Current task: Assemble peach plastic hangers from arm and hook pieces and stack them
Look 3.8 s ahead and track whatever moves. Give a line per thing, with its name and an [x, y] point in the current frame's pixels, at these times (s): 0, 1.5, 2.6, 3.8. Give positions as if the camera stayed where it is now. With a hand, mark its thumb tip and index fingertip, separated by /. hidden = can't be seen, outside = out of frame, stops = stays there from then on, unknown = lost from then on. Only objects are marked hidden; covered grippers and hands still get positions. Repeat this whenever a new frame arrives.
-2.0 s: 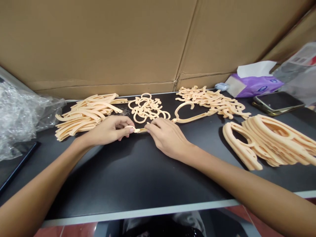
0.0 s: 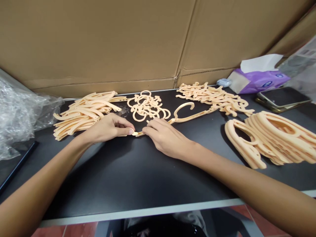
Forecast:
peach plastic hanger with hook: [175, 120] [174, 120] [165, 86] [141, 97]
curved peach hanger arm piece: [131, 133] hidden [111, 120] [80, 130]
left hand: [135, 133]/[135, 133] [133, 134]/[134, 138] [129, 115]/[130, 115] [144, 127]/[145, 121]
right hand: [150, 132]/[145, 136] [148, 132]/[145, 136] [148, 134]/[142, 133] [172, 96]/[168, 107]

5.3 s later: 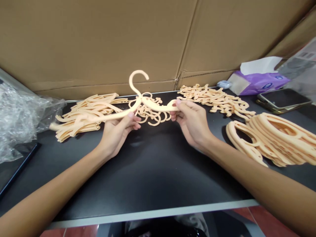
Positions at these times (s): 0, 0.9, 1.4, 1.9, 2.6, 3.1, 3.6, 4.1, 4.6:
peach plastic hanger with hook: [140, 98] [149, 94] [151, 95] [160, 84] [163, 88] [161, 83] [188, 111] [182, 112] [186, 120]
curved peach hanger arm piece: [72, 124] [126, 99] [133, 102] [94, 108] [96, 117] [98, 115] [118, 127] [133, 128] [136, 131]
left hand: [135, 113]/[137, 113] [135, 119]/[133, 111] [138, 117]/[137, 115] [124, 109]/[119, 109] [122, 108]/[123, 109] [118, 103]/[119, 104] [142, 121]/[144, 120] [140, 129]/[141, 129] [143, 131]/[142, 134]
right hand: [174, 100]/[174, 107] [183, 94]/[184, 102] [184, 95]/[186, 101] [189, 92]/[188, 99] [193, 91]/[193, 92] [185, 94]/[182, 87] [154, 125]/[149, 122] [156, 128]/[148, 128] [154, 131]/[151, 135]

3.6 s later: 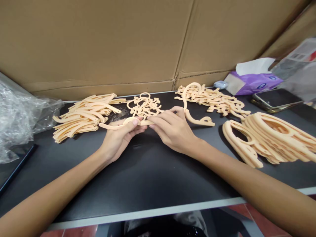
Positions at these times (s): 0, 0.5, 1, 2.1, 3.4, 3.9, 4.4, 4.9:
peach plastic hanger with hook: [185, 111] [180, 112] [183, 120] [183, 121] [180, 120] [178, 117] [180, 121] [182, 124]
curved peach hanger arm piece: [116, 127] [132, 128] [135, 131] stops
left hand: [140, 121]/[142, 120] [138, 129]/[139, 129] [141, 131]/[141, 134] [143, 133]/[137, 139] [143, 134]/[137, 140] [142, 134]/[137, 141] [142, 134]/[136, 142] [139, 129]/[132, 137]
right hand: [152, 125]/[147, 122] [154, 127]/[146, 128] [152, 131]/[149, 135] [148, 134]/[150, 137] [148, 135]/[149, 138] [148, 135]/[149, 138] [147, 137]/[149, 141] [145, 138]/[149, 141]

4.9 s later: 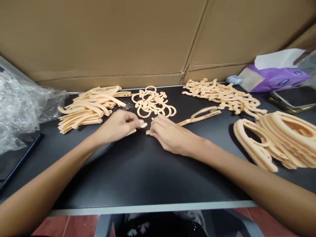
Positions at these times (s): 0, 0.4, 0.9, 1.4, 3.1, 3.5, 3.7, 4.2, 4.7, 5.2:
curved peach hanger arm piece: [140, 126] [138, 131] [137, 130] [136, 127] [133, 138] [135, 136] [136, 135] [138, 132] [139, 131] [141, 122]
left hand: [144, 123]/[137, 131] [147, 123]/[142, 124] [145, 135]/[143, 129] [137, 129]/[141, 127] [143, 133]/[139, 143] [141, 135]/[139, 141] [142, 134]/[137, 145] [142, 132]/[142, 138] [142, 132]/[143, 133] [138, 122]/[134, 126]
right hand: [150, 133]/[153, 137] [150, 133]/[153, 136] [150, 132]/[152, 135] [150, 133]/[152, 135] [153, 134]/[151, 138] [154, 135]/[151, 139] [152, 135]/[151, 140] [154, 132]/[153, 138] [156, 130]/[153, 136] [157, 128]/[155, 135]

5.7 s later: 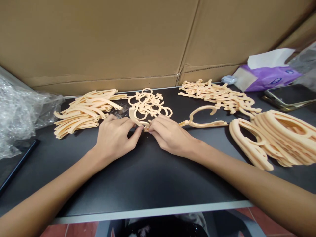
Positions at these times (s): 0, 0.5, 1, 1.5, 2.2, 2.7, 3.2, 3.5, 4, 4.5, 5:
peach plastic hanger with hook: [189, 122] [186, 122] [175, 117] [174, 114] [171, 111] [172, 111] [174, 114] [175, 115] [180, 118] [183, 118] [184, 119]
curved peach hanger arm piece: [132, 115] [135, 119] [138, 111] [154, 116] [152, 114] [153, 115] [152, 119] [142, 120] [126, 127] [133, 127] [134, 129]
left hand: [139, 127]/[135, 129] [144, 131]/[141, 135] [137, 128]/[134, 133] [139, 128]/[142, 128] [137, 127]/[142, 126] [137, 128]/[142, 126] [137, 128]/[141, 127] [136, 130]/[138, 132] [142, 130]/[142, 130] [134, 131]/[137, 126] [141, 129]/[141, 131]
right hand: [153, 130]/[150, 136] [151, 131]/[149, 137] [152, 131]/[150, 138] [152, 132]/[150, 138] [156, 126]/[149, 122] [155, 125]/[152, 124] [160, 119]/[157, 116] [155, 128]/[140, 120] [149, 132]/[146, 133] [150, 130]/[149, 131] [151, 130]/[150, 132]

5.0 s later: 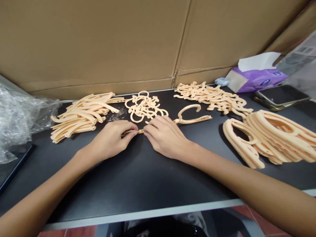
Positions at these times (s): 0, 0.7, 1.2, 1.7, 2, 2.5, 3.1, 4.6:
peach plastic hanger with hook: [179, 120] [178, 119] [178, 118] [179, 119] [179, 120] [173, 114] [177, 120] [179, 124]
left hand: [137, 132]/[138, 133] [137, 132]/[138, 133] [135, 130]/[137, 134] [134, 133]/[136, 138] [134, 133]/[136, 138] [134, 133]/[136, 139] [137, 136]/[137, 142] [137, 137]/[136, 137]
right hand: [148, 132]/[147, 134] [147, 132]/[146, 133] [144, 131]/[146, 135] [144, 133]/[147, 136] [146, 133]/[147, 137] [144, 133]/[146, 136] [144, 137]/[147, 138] [140, 138]/[145, 139]

